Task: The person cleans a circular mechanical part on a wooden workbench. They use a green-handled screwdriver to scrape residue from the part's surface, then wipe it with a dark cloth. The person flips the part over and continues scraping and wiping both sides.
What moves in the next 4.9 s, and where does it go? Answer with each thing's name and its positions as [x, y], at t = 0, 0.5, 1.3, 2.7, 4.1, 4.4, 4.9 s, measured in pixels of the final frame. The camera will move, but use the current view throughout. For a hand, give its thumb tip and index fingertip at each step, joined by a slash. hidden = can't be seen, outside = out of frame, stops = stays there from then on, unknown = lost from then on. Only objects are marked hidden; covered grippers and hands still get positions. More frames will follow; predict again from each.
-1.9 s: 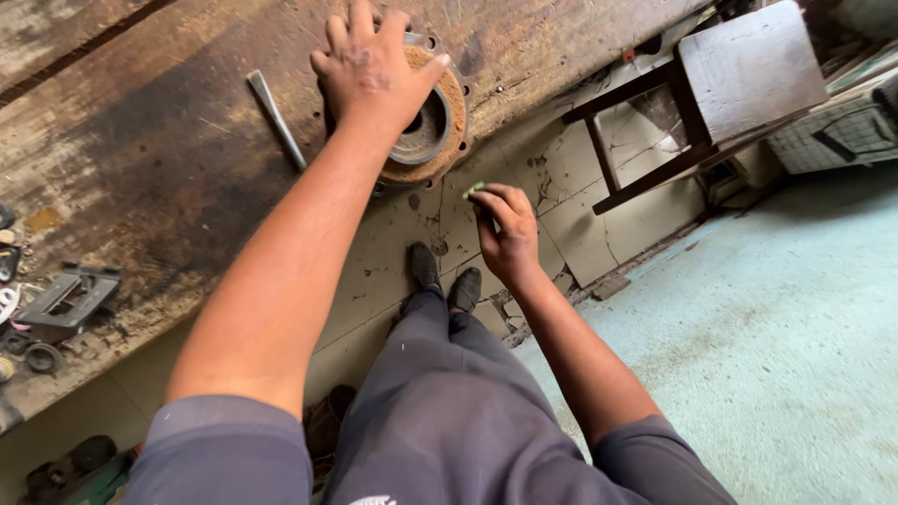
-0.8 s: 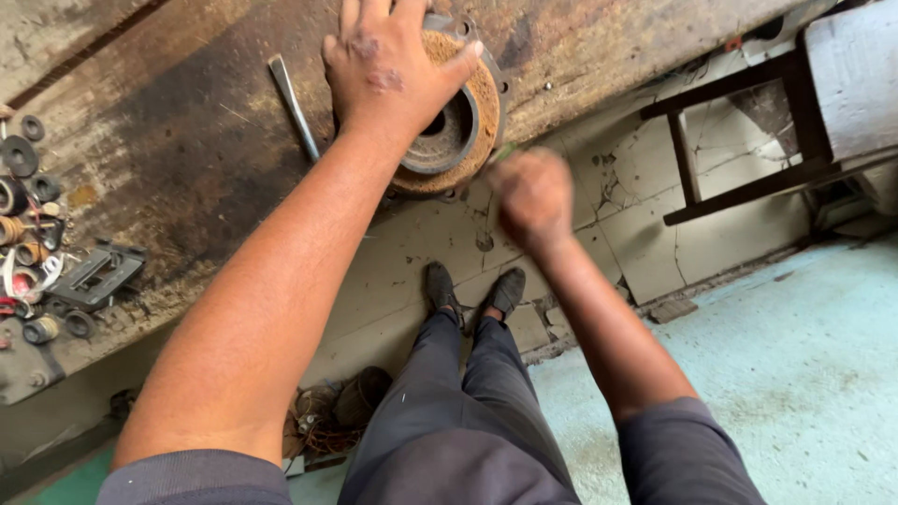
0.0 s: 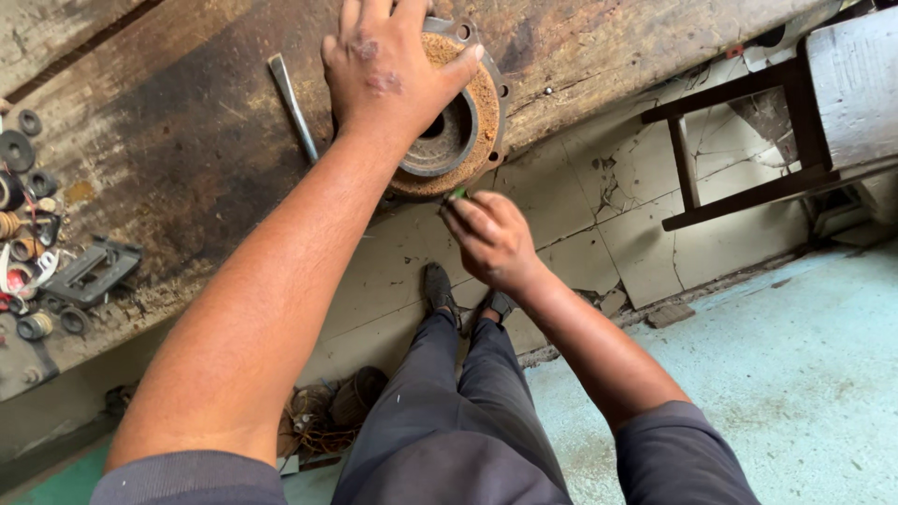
rusty round flanged metal part: [424, 112] [441, 99] [440, 106] [454, 99] [459, 111] [461, 115] [456, 104]
green sandpaper piece: [456, 195] [498, 165] [513, 152] [531, 129] [537, 137] [537, 131] [528, 143]
left hand: [472, 56]/[424, 3] [491, 42]/outside [493, 49]/outside [503, 36]/outside [512, 53]/[456, 8] [509, 56]/[456, 12] [508, 43]/[452, 3]
right hand: [475, 213]/[454, 195] [501, 191]/[487, 179] [515, 190]/[503, 169] [538, 163]/[516, 153] [550, 160]/[532, 143] [546, 163]/[533, 149] [528, 174]/[513, 161]

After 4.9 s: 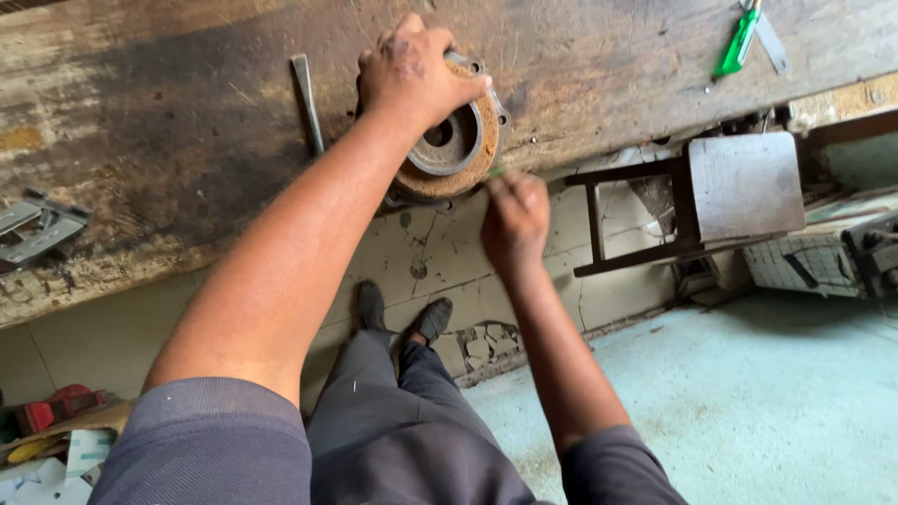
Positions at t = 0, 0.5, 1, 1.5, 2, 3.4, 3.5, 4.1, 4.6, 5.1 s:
rusty round flanged metal part: [432, 130] [456, 130] [454, 118] [470, 132] [470, 124] [454, 136] stops
green sandpaper piece: [495, 173] [477, 241] [490, 287] [491, 278] [494, 279] [521, 171] [515, 178] [524, 174] [524, 177] [533, 171]
left hand: [486, 89]/[440, 46] [502, 83]/[462, 33] [489, 97]/[474, 30] [485, 87]/[429, 21] [487, 85]/[432, 19] [500, 122]/[468, 62] stops
right hand: [491, 199]/[482, 186] [479, 256]/[475, 243] [486, 293]/[485, 282] [486, 285]/[484, 275] [487, 287]/[486, 277] [526, 199]/[513, 173] [524, 193]/[508, 177] [527, 198]/[515, 175] [527, 193]/[512, 172] [533, 199]/[518, 171]

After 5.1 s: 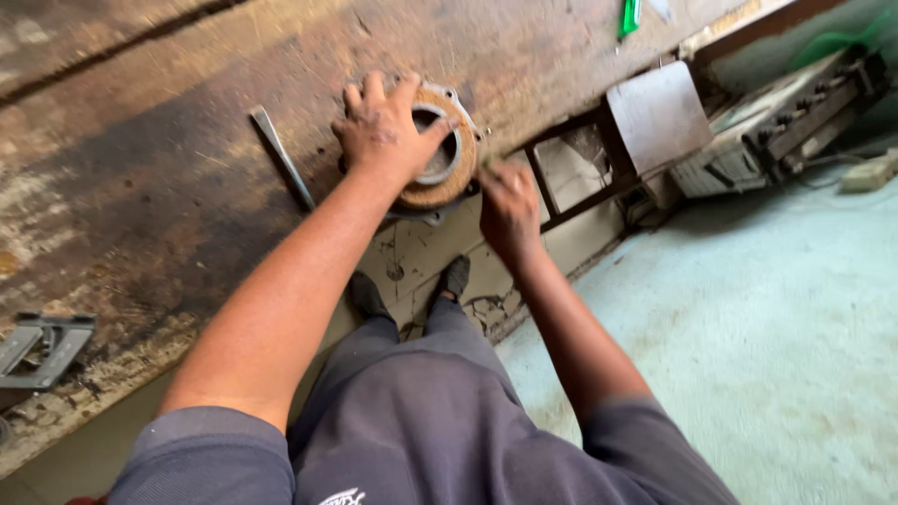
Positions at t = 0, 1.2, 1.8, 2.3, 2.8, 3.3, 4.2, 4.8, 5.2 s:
rusty round flanged metal part: [415, 147] [418, 144] [423, 137] [395, 151] [369, 167] [367, 171] [396, 162] [406, 165] [417, 164]
green sandpaper piece: [490, 161] [455, 203] [570, 209] [568, 107] [599, 23] stops
dark cloth: hidden hidden outside outside outside [458, 69] [505, 106] [500, 130] [501, 221]
left hand: [456, 128]/[409, 79] [459, 122]/[410, 73] [459, 112]/[423, 64] [401, 112]/[334, 77] [359, 138]/[287, 121] [356, 134]/[288, 120] [388, 128]/[317, 115] [400, 137]/[335, 109] [417, 136]/[359, 97]
right hand: [496, 186]/[478, 165] [464, 216]/[446, 206] [564, 210]/[566, 198] [564, 110]/[561, 104] outside [447, 129]/[418, 104] [534, 120]/[516, 111] [491, 201]/[471, 169] [533, 211]/[512, 196]

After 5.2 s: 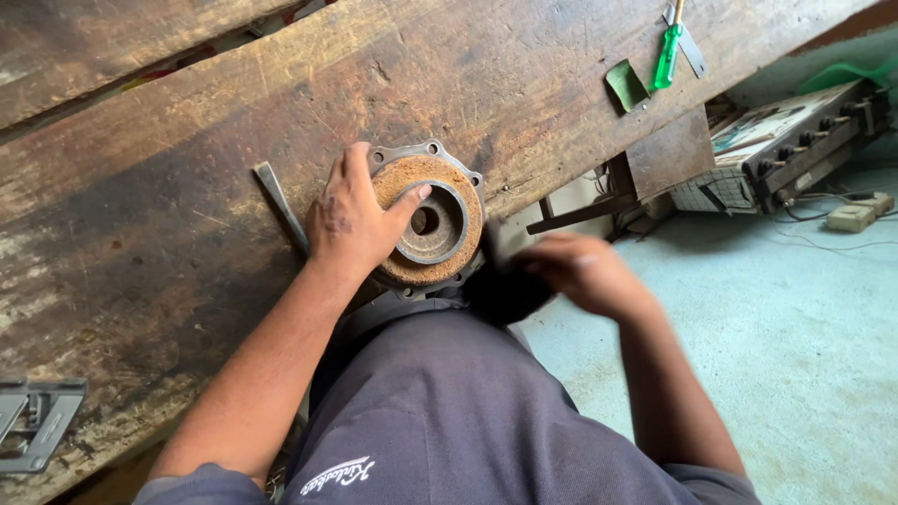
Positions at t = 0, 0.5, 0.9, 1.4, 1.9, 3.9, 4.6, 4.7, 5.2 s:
rusty round flanged metal part: [424, 220] [396, 206] [382, 212] [399, 214] [403, 210] [431, 186] [419, 197] [418, 198] [412, 200]
dark cloth: [505, 285] [512, 175] [496, 161] [468, 157] [413, 126] [516, 108] [402, 245] [424, 268] [408, 280]
left hand: [426, 193]/[367, 144] [418, 181]/[380, 111] [397, 181]/[307, 153] [408, 189]/[323, 158] [405, 190]/[294, 186] [399, 236]/[371, 203] [335, 226]/[393, 225] [348, 230]/[395, 231] [356, 225]/[391, 228]
right hand: [537, 274]/[518, 257] [473, 232]/[469, 211] [464, 198]/[453, 183] [424, 140]/[388, 141] [426, 137]/[377, 140] [559, 63]/[539, 36] [405, 300]/[384, 267] [430, 313]/[413, 285] [404, 298]/[386, 271]

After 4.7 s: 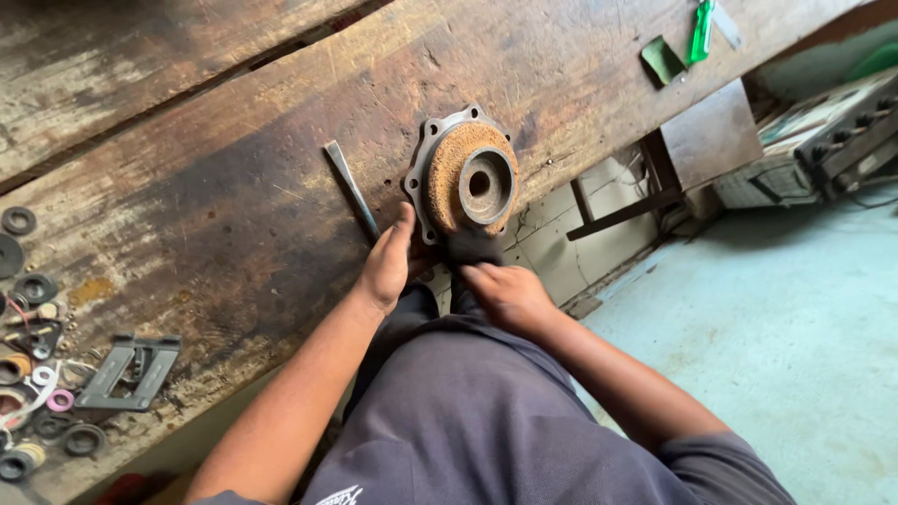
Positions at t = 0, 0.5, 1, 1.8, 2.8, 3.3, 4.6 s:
rusty round flanged metal part: [466, 178] [460, 183] [453, 180] [423, 181] [450, 155] [462, 139] [475, 132]
dark cloth: [473, 250] [460, 254] [558, 211] [611, 60] outside hidden hidden
left hand: [404, 207]/[445, 214] [410, 205]/[440, 212] [406, 209]/[424, 220] [377, 196]/[380, 191] [427, 158]/[408, 147] [454, 142]/[426, 129] [448, 121]/[427, 152]
right hand: [479, 295]/[463, 267] [455, 274]/[439, 245] [567, 213]/[564, 191] [657, 64]/[659, 28] [555, 154]/[545, 131] [542, 160]/[543, 134] [687, 49]/[679, 24]

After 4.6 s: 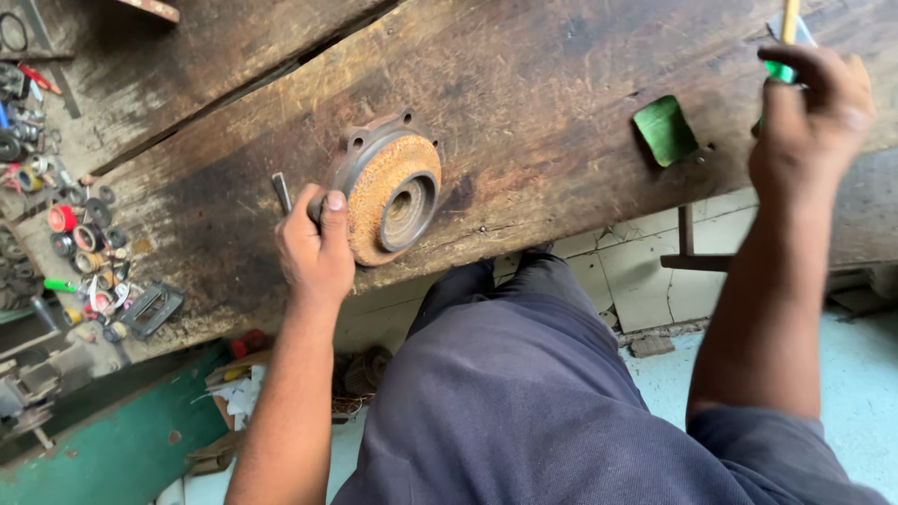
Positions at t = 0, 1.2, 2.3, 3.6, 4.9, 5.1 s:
rusty round flanged metal part: [389, 194] [379, 217] [385, 219] [384, 218] stops
green-handled screwdriver: [783, 63] [442, 272] [442, 254] [441, 254] [431, 255] [427, 246]
left hand: [336, 191]/[334, 208] [325, 251]/[335, 229] [339, 261]/[344, 241] [331, 255]/[340, 239] [323, 250]/[336, 235] [323, 252]/[333, 230]
right hand: [769, 100]/[764, 60] [464, 297]/[442, 268] [476, 299]/[439, 256] [461, 285]/[438, 253] [461, 289]/[429, 260] [456, 285]/[428, 254]

